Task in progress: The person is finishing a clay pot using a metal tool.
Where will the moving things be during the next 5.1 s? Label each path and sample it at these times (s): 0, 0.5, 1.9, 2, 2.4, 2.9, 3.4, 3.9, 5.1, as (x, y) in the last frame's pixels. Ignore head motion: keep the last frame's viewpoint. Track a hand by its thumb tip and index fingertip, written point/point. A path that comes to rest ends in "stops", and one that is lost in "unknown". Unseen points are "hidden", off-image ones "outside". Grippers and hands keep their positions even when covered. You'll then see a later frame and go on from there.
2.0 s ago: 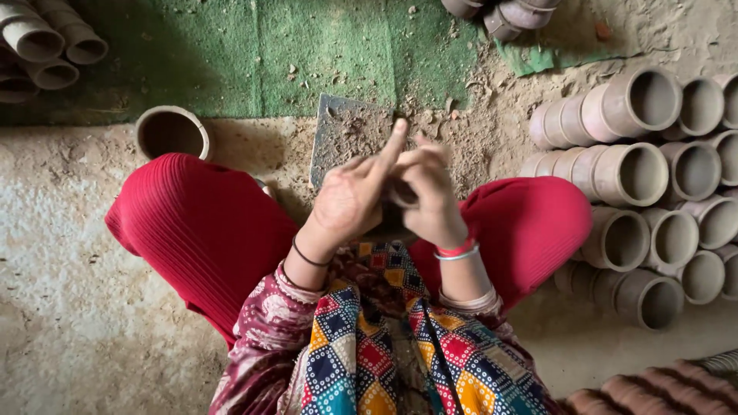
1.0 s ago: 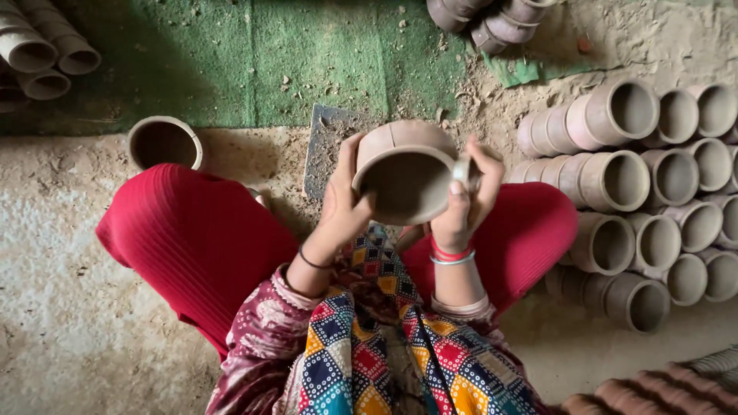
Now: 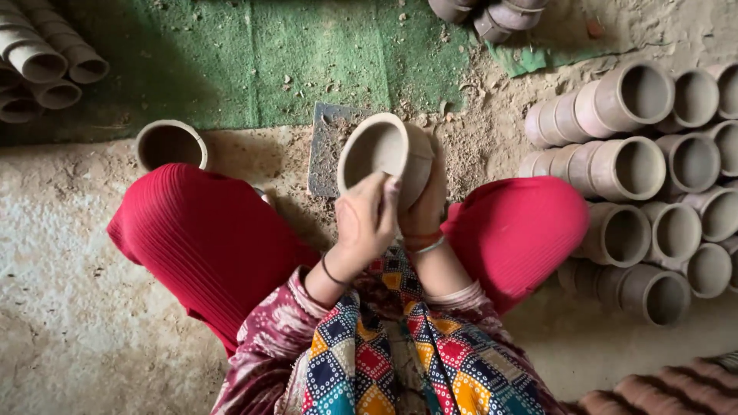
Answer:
round clay pot: (386, 164) (382, 178) (371, 170) (375, 173) (371, 174) (393, 187) (405, 195) (393, 194) (396, 194)
metal ring scraper: (429, 164) (411, 185) (390, 213) (398, 219) (401, 194) (426, 184) (450, 175) (433, 204) (435, 237)
left hand: (387, 176)/(386, 181) (377, 183)/(364, 204) (317, 157)/(335, 183) (316, 162)/(334, 186) (369, 188)/(353, 207) (366, 195)/(347, 214) (396, 207)/(379, 210) (382, 214)/(357, 218) (379, 209)/(351, 219)
right hand: (430, 154)/(418, 125) (388, 191)/(415, 153) (373, 232)/(400, 188) (377, 238)/(403, 193) (377, 204)/(405, 163) (440, 180)/(420, 152) (451, 171)/(457, 136) (410, 210)/(441, 169) (405, 232)/(430, 200)

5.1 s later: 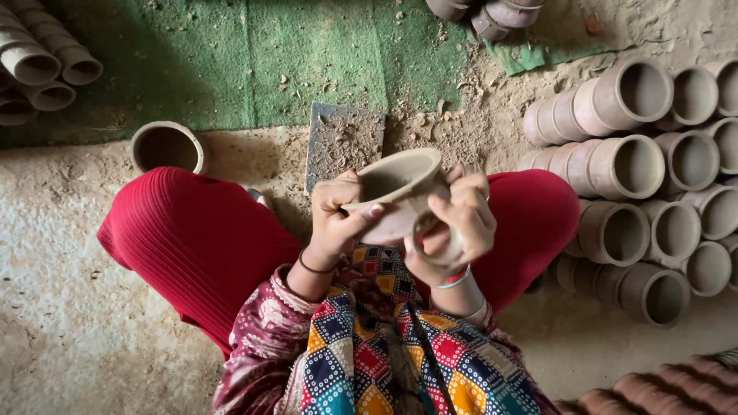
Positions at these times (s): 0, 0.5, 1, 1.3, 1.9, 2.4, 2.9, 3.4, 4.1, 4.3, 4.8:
round clay pot: (395, 194) (392, 191) (396, 188) (373, 168) (377, 164) (365, 158) (353, 147) (357, 151) (345, 140) (363, 151) (373, 150)
metal ring scraper: (436, 239) (423, 214) (408, 220) (410, 227) (397, 199) (411, 180) (390, 207) (354, 208) (460, 162) (442, 187) (396, 198)
left hand: (379, 209)/(350, 218) (379, 211)/(348, 217) (349, 177)/(356, 201) (307, 157)/(336, 140) (314, 161)/(340, 148) (294, 150)/(326, 129) (281, 153)/(318, 130) (288, 148)/(319, 123) (279, 149)/(310, 124) (296, 148)/(328, 126) (310, 150)/(347, 126)
right hand: (406, 233)/(430, 200) (392, 217)/(422, 178) (387, 230)/(418, 189) (392, 235)/(413, 200) (378, 221)/(414, 177) (386, 212)/(431, 152) (356, 228)/(394, 169) (330, 227)/(364, 173) (433, 184)/(465, 142) (423, 202)/(460, 160) (377, 204)/(403, 166)

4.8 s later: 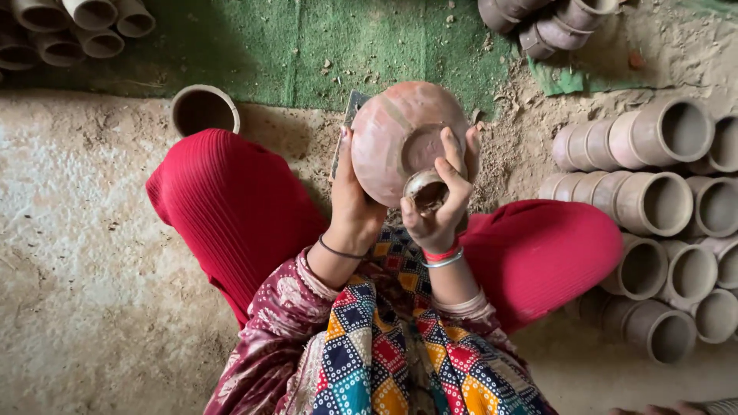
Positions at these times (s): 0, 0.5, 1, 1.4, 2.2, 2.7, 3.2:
round clay pot: (408, 143) (406, 152) (377, 134) (370, 132) (365, 105) (365, 109) (399, 138)
metal ring scraper: (427, 193) (519, 155) (476, 169) (409, 180) (378, 182) (414, 185) (416, 174)
left hand: (343, 134)/(383, 116) (341, 138)/(369, 123) (320, 127)/(368, 106) (308, 125)/(351, 99) (304, 127)/(332, 104) (297, 124)/(328, 96) (330, 128)/(370, 107)
right hand: (407, 197)/(439, 162) (500, 153)/(528, 134) (466, 184)/(487, 139) (378, 198)/(431, 157) (347, 202)/(393, 159) (393, 204)/(437, 160) (383, 191)/(445, 142)

